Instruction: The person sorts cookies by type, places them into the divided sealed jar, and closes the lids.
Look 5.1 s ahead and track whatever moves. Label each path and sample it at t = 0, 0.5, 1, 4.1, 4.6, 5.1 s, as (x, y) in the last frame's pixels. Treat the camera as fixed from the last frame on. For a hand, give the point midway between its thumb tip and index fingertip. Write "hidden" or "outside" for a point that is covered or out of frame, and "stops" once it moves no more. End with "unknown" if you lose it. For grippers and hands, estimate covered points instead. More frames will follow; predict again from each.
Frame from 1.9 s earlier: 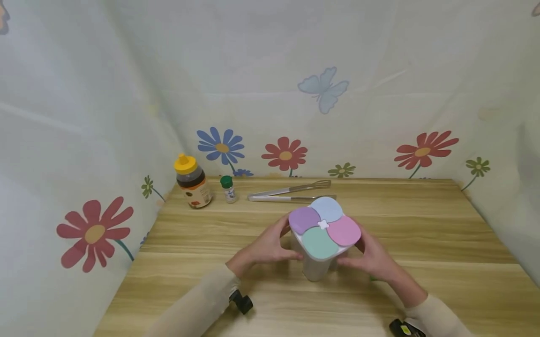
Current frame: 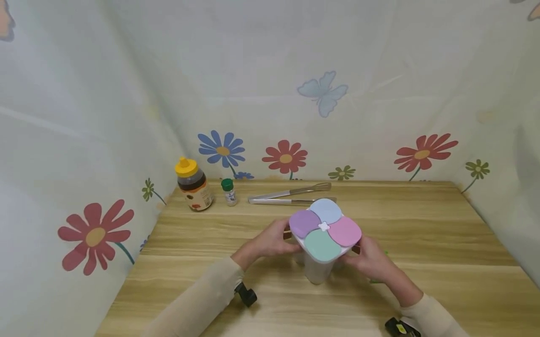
mint green flip lid: (321, 245) (323, 246) (326, 247) (337, 243) stops
left hand: (301, 232) (300, 234) (302, 237) (302, 251) stops

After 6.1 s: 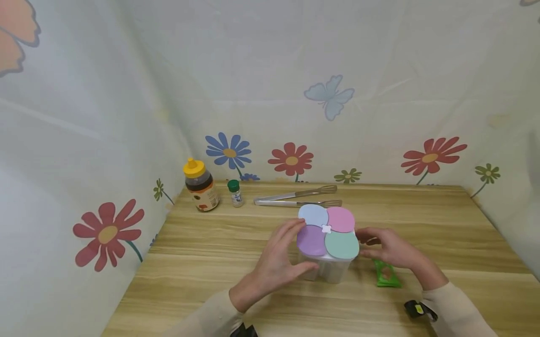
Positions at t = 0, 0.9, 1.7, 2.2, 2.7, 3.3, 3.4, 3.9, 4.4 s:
left hand: (307, 242) (329, 247) (332, 248) stops
right hand: (348, 242) (365, 251) (371, 257) (371, 261) (371, 260) (370, 262) stops

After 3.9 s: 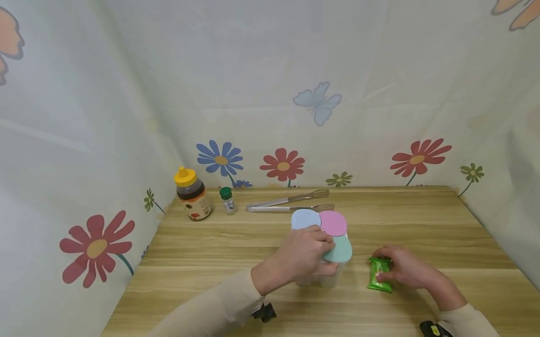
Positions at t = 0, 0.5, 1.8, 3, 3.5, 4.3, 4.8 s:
green cookie packet: (381, 274) (380, 275) (380, 268) (376, 255) (377, 251) (374, 247) (367, 241)
mint green flip lid: (337, 249) (337, 249) (337, 240) (333, 234) (331, 233) stops
left hand: (328, 253) (328, 253) (328, 244) (326, 235) (325, 233) stops
right hand: (365, 266) (364, 267) (366, 257) (367, 245) (369, 242) (368, 238) (364, 234)

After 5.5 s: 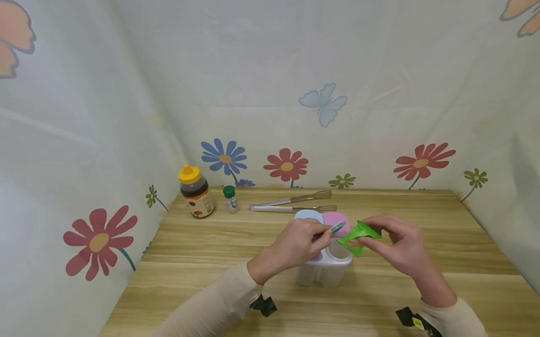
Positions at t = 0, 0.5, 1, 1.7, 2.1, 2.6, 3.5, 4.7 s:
green cookie packet: (357, 238) (349, 239) (345, 244) (344, 246) (341, 249) hidden hidden hidden
mint green flip lid: (335, 229) (335, 228) (334, 228) (335, 227) (336, 227) (336, 227) (336, 233) (340, 241)
left hand: (325, 232) (326, 232) (325, 232) (326, 231) (327, 230) (325, 231) (328, 233) (331, 244)
right hand: (353, 233) (346, 234) (340, 240) (337, 245) (333, 249) (335, 258) (339, 247) (337, 239)

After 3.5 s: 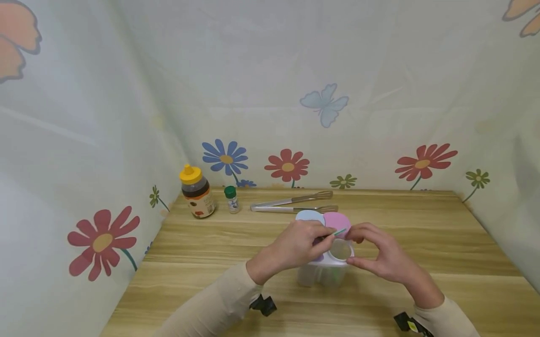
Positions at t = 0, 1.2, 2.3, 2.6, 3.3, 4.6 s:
mint green flip lid: (337, 234) (340, 242) (341, 251) stops
left hand: (329, 234) (332, 245) (332, 253) stops
right hand: (340, 248) (337, 240) (331, 241) stops

